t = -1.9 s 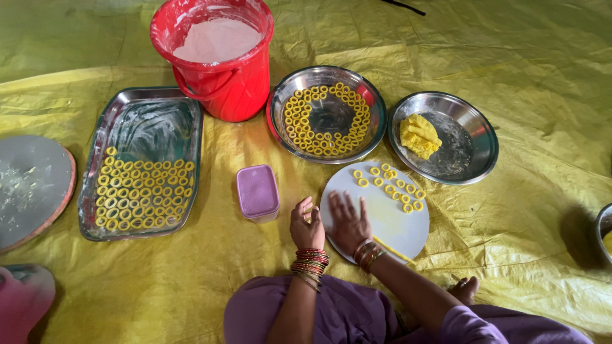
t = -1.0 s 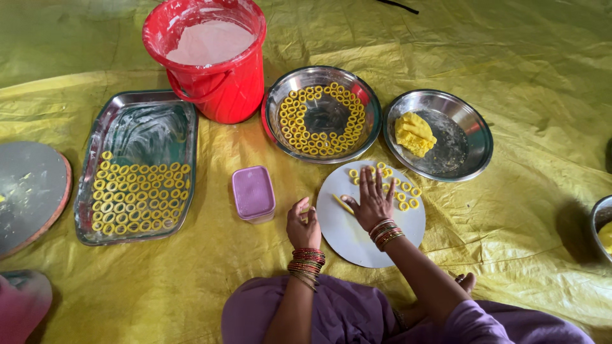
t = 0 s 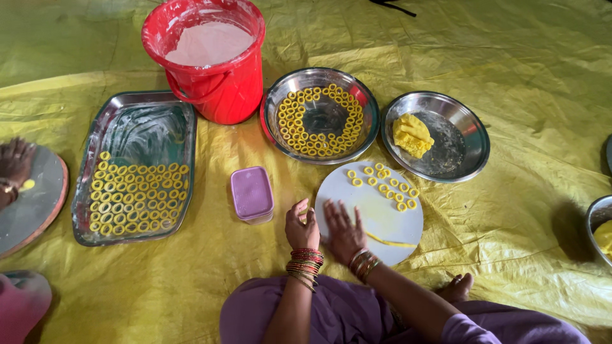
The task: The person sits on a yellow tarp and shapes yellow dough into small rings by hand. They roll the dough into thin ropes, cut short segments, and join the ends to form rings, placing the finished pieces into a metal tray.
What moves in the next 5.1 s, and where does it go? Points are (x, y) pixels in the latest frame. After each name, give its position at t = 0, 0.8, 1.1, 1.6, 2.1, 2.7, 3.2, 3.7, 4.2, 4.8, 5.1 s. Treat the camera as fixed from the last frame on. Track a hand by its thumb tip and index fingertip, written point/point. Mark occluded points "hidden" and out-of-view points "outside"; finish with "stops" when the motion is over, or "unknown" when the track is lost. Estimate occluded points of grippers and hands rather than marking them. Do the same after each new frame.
long yellow dough rope: (371, 236) (373, 236) (371, 228) (375, 218) (360, 210) stops
short yellow dough strip: hidden hidden hidden hidden (390, 250) (401, 225) (447, 217) (439, 218) (435, 223) (392, 210) (346, 181)
left hand: (311, 210)/(305, 200) (311, 211)/(306, 201) (310, 212)/(305, 203) (310, 217)/(305, 207) (360, 256)/(367, 251) (406, 312)/(392, 303) (409, 310)/(399, 303) (413, 323)/(401, 313) (390, 308)/(380, 295) (389, 343)/(380, 315) (386, 338)/(387, 307)
right hand: (317, 233)/(328, 201) (327, 241)/(343, 208) (332, 227)/(354, 196) (367, 218)/(385, 190) (394, 258)/(397, 244) (410, 227)/(406, 227) (451, 205)/(444, 206) (443, 208)/(437, 207) (438, 215)/(432, 216) (398, 210)/(395, 211) (353, 184)/(353, 178)

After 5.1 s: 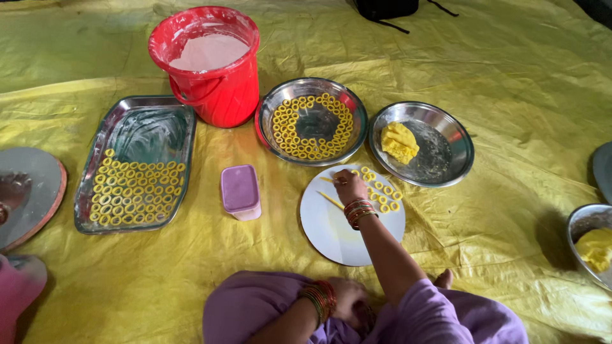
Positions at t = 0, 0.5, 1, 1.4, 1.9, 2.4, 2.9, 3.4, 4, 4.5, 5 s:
long yellow dough rope: (337, 204) (337, 204) (342, 209) (345, 212) (353, 218) (348, 215) (352, 206) (340, 217) (341, 216) (346, 222) (342, 212)
left hand: (359, 330)/(364, 302) (358, 331)/(364, 310) (363, 328)/(356, 305) (367, 328)/(363, 300) (365, 329)/(369, 305) (361, 326)/(364, 300) (362, 323)/(356, 300) (358, 322)/(362, 301) (356, 319)/(354, 297) (349, 290)/(343, 271) (300, 218)/(297, 218)
right hand: (337, 183)/(337, 178) (372, 217)/(372, 213) (366, 232)/(370, 226) (373, 235)/(379, 228) (379, 237)/(381, 233) (352, 256)/(372, 220) (345, 247)/(370, 218) (341, 254)/(363, 221) (344, 255)/(363, 222) (364, 228)/(383, 204) (329, 246)/(348, 213)

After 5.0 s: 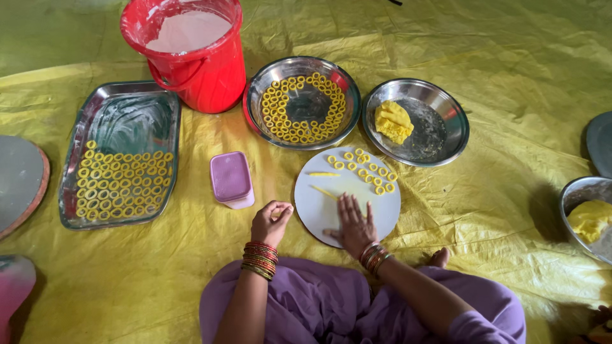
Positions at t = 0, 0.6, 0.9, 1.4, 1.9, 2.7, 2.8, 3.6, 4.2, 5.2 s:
long yellow dough rope: (335, 198) (334, 205) (335, 207) (341, 200) (337, 207) (338, 209) (338, 209) (340, 208) (352, 212) (353, 215)
left hand: (292, 206)/(289, 206) (285, 198)/(285, 198) (284, 199)/(283, 200) (282, 204)/(281, 206) (281, 207)/(280, 208) (290, 209)/(288, 207) (298, 211)/(299, 203) (313, 190)/(316, 189) (322, 213)/(325, 211) (322, 220)/(322, 220)
right hand: (322, 233)/(341, 198) (317, 235)/(337, 200) (318, 236)/(339, 202) (321, 235)/(344, 204) (325, 241)/(346, 207) (390, 201)/(405, 183) (390, 204)/(402, 191) (362, 222)/(367, 219) (389, 211)/(390, 207) (395, 211)/(396, 201)

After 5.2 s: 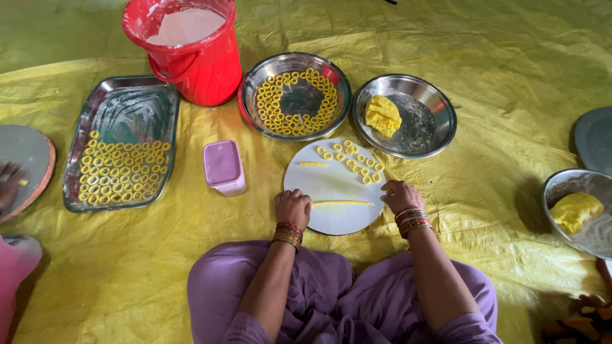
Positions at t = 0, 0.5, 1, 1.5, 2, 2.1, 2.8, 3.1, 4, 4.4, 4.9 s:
long yellow dough rope: (339, 202) (330, 202) (325, 199) (329, 198) (330, 201) stops
left hand: (310, 207)/(310, 207) (318, 202)/(320, 199) (317, 192)/(320, 188) (325, 199)/(330, 183) (319, 200)/(335, 186) (319, 201)/(334, 186) (318, 195)/(310, 178) (319, 196)/(319, 183) (318, 194)/(319, 187) (320, 195)/(320, 188) (325, 198)/(322, 186)
right hand: (381, 199)/(382, 190) (334, 215)/(335, 201) (330, 209)/(329, 203) (335, 204)/(330, 201) (336, 205)/(330, 201) (336, 205)/(330, 200) (337, 198)/(334, 188) (334, 199)/(328, 187) (331, 201)/(331, 195) stops

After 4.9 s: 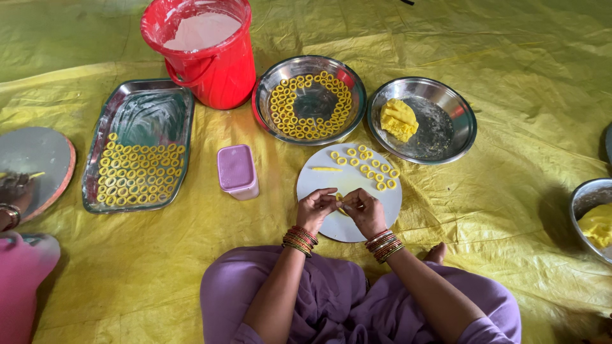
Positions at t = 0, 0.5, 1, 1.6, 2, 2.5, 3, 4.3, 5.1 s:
small yellow dough ring: (339, 197) (341, 200) (340, 200) (340, 204) (338, 204) (396, 163) (376, 139) (330, 118) (330, 117)
left hand: (338, 204)/(336, 192) (335, 203)/(335, 187) (337, 204)/(334, 187) (335, 200)/(334, 187) (336, 200)/(335, 187) (334, 191)/(329, 185) (320, 181)/(314, 169) (319, 179)/(312, 167) (335, 208)/(336, 208)
right hand: (343, 207)/(347, 202) (351, 197)/(343, 194) (350, 199)/(345, 196) (350, 199)/(344, 196) (345, 206)/(341, 200) (398, 174)/(397, 170) (374, 135)/(378, 130) (331, 118)/(326, 108) (359, 224)/(362, 207)

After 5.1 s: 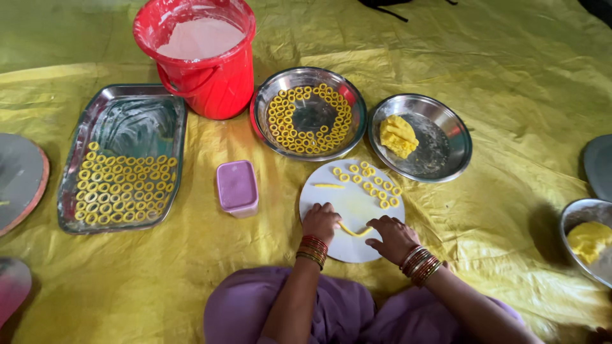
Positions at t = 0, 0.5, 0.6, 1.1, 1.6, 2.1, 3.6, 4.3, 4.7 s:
left hand: (338, 223)/(339, 223) (349, 241)/(347, 232) (344, 235)/(345, 228) (337, 228)/(337, 220) (350, 238)/(355, 223) (347, 241)/(360, 228) (344, 230)/(343, 219) stops
right hand: (367, 242)/(368, 224) (359, 253)/(356, 232) (356, 249)/(354, 236) (354, 239)/(347, 237) (359, 238)/(351, 236) (356, 238)/(350, 237) (358, 232)/(349, 230) (359, 234)/(352, 231) (355, 237)/(350, 232)

